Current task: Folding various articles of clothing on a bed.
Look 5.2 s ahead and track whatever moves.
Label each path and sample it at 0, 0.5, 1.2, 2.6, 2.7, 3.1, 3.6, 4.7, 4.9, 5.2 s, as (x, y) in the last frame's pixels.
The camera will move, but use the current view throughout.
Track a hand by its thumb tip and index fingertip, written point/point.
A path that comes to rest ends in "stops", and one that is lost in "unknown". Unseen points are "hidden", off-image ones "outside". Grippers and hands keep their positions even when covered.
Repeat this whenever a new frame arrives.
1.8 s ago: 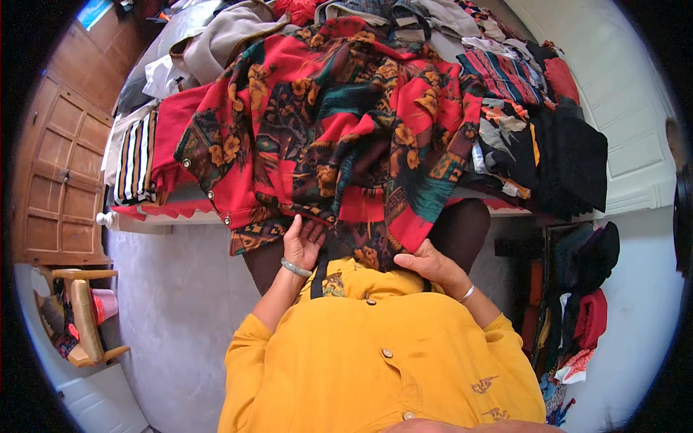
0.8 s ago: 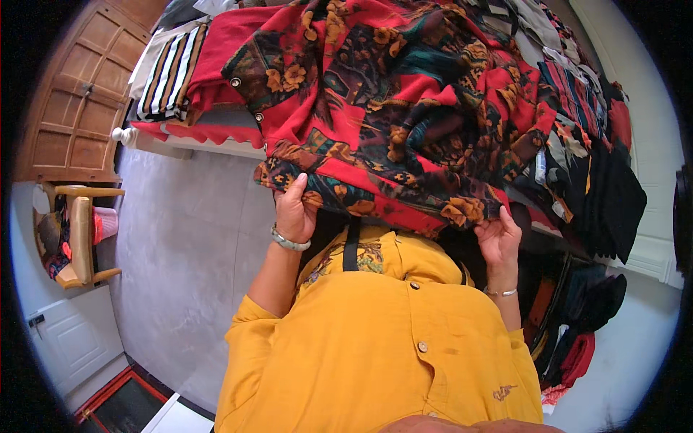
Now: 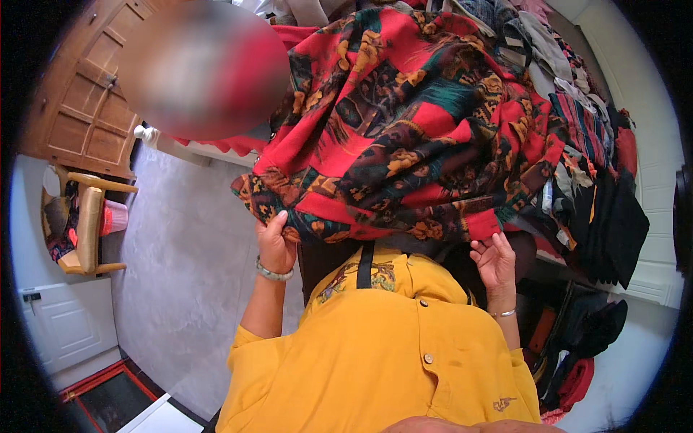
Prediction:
red floral jacket with black lining: (395, 130) (432, 141) (430, 142) (383, 118) (390, 118) (405, 113) (447, 156) (490, 157) (475, 163) (468, 174)
left hand: (287, 211)/(277, 187) (279, 215)/(275, 196) (282, 210)/(286, 199) (257, 178)/(268, 163) (223, 145)/(240, 123) (229, 132)/(267, 93) (461, 274)/(493, 252) (496, 258)/(532, 240) (462, 202)/(465, 167) (470, 244)/(457, 239)
right hand: (499, 232)/(493, 222) (494, 221)/(489, 217) (487, 240)/(484, 231) (460, 218)/(445, 209) (495, 227)/(480, 218) (493, 216)/(485, 202) unknown

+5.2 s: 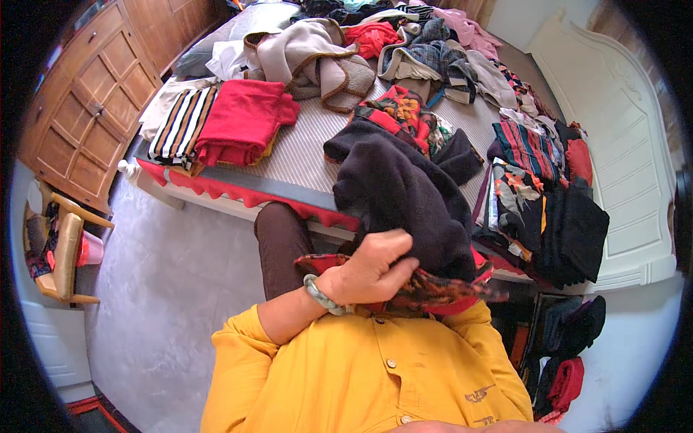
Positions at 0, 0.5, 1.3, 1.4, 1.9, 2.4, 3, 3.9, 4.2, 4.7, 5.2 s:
red floral jacket with black lining: (406, 200) (412, 207) (419, 202) (418, 202) (416, 203) (412, 204) (408, 203) (415, 206) (406, 195) (378, 175) (343, 180)
left hand: (412, 258)/(400, 254) (428, 303)/(417, 296) (410, 234)/(410, 229) (410, 238)/(411, 232) (417, 263)/(404, 256) (423, 290)/(411, 283) (377, 238)/(366, 204) (367, 295)/(364, 286) (319, 192)/(310, 193) (209, 131)/(208, 132) (204, 178)/(205, 175)
right hand: (401, 241)/(389, 210) (409, 234)/(398, 202) (416, 221)/(401, 190) (415, 219)/(400, 189) (418, 204)/(401, 178) (409, 198)/(386, 173) (386, 219)/(369, 207) (388, 252)/(377, 238) (384, 240)/(376, 219) (563, 186)/(558, 177) (435, 180)/(439, 153)

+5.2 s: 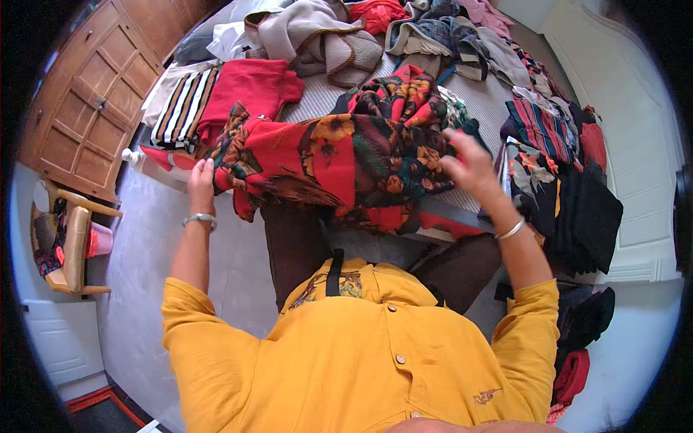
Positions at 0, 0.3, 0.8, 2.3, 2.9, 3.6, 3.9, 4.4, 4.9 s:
left hand: (209, 159)/(211, 156) (224, 189)/(211, 180) (347, 183)/(341, 150) (365, 213)/(369, 196) (361, 185)/(372, 193) (350, 189)/(363, 193) (359, 196)/(368, 200) (355, 192)/(364, 198) (349, 192)/(358, 196)
right hand: (448, 158)/(451, 130) (405, 170)/(414, 128) (412, 169)/(404, 171) (406, 187)/(392, 182) (390, 181)/(387, 188) (370, 219)/(380, 210) (372, 213)/(382, 209) (373, 211)/(378, 210) (375, 207)/(378, 206)

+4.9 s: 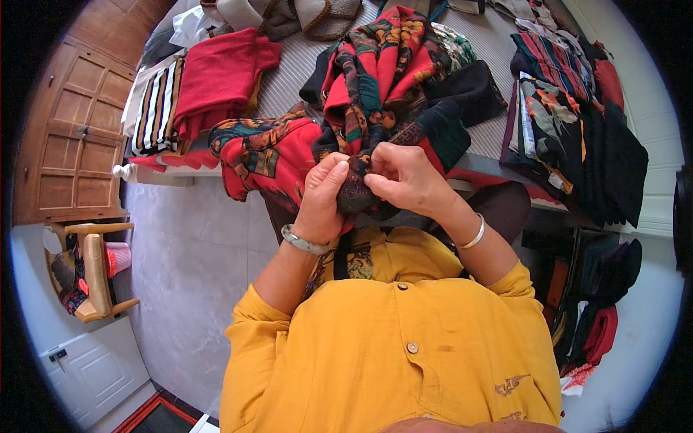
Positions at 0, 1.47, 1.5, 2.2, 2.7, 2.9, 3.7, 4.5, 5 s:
left hand: (344, 159)/(356, 162) (355, 158)/(365, 165) (354, 158)/(364, 164) (306, 136)/(325, 129) (317, 143)/(332, 137) (311, 140)/(327, 134) (315, 137)/(336, 127) (324, 136)/(339, 132) (354, 151)/(362, 156)
right hand: (379, 170)/(382, 169) (394, 207)/(384, 197) (399, 188)/(387, 174) (397, 152)/(393, 138) (372, 160)/(368, 150) (384, 231)/(388, 225) (363, 196)/(361, 188) (361, 185)/(365, 178) (396, 183)/(403, 183)

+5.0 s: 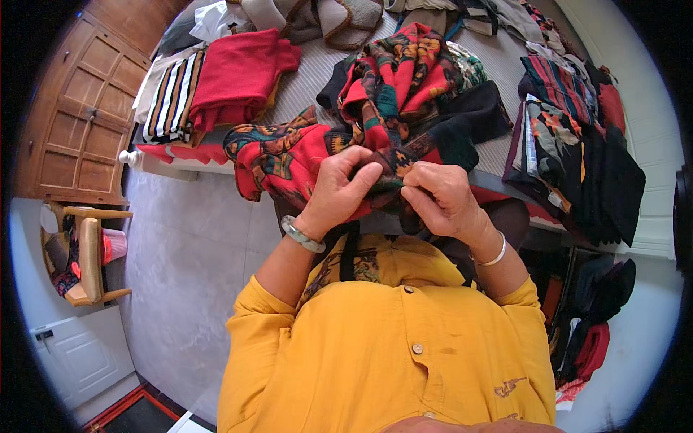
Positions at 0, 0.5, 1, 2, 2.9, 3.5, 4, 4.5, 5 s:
red floral jacket with black lining: (370, 124) (373, 123) (371, 125) (374, 122) (359, 125) (404, 112) (426, 106) (392, 20) (371, 92)
left hand: (370, 158)/(377, 163) (371, 148)/(382, 163) (377, 151)/(382, 168) (376, 148)/(384, 162) (286, 189)/(272, 178) (324, 161)/(297, 156) (334, 160)/(291, 146) outside (233, 33)/(249, 33)
right hand: (409, 190)/(417, 190) (391, 181)/(393, 170) (414, 194)/(418, 190) (410, 235)/(404, 234) (464, 72)/(453, 59) (546, 34)/(537, 28) (586, 33)/(578, 33) (617, 27)/(608, 35) (529, 43)/(527, 38)

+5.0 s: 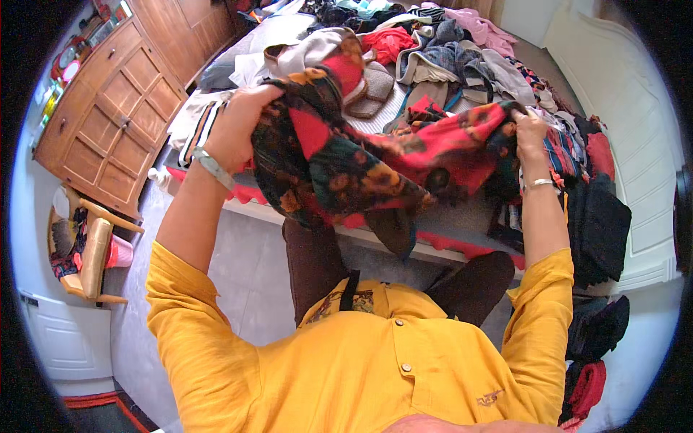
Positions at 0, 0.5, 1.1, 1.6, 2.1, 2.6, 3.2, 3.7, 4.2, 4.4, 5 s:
red floral jacket with black lining: (379, 157) (424, 147) (419, 163) (455, 164) (448, 200) (438, 190) (440, 193) (445, 202) (393, 187) (398, 201) (385, 199)
left hand: (283, 96)/(293, 98) (382, 153)/(387, 133) (415, 199)/(428, 181) (503, 275)/(541, 210) (499, 328)/(525, 305) (403, 215)/(412, 185) (436, 282)/(460, 268) (401, 201)/(416, 190) (261, 157)/(267, 153) (277, 185)/(277, 179) (420, 284)/(433, 263)
right hand: (514, 109)/(513, 105) (356, 176)/(348, 155) (399, 172)/(390, 164) (409, 174)/(402, 161) (409, 179)/(403, 162) (395, 163)/(390, 143) (389, 160)/(384, 136) (425, 166)/(405, 140) (526, 223)/(519, 215) (529, 249)/(527, 243) (455, 271)/(457, 255)

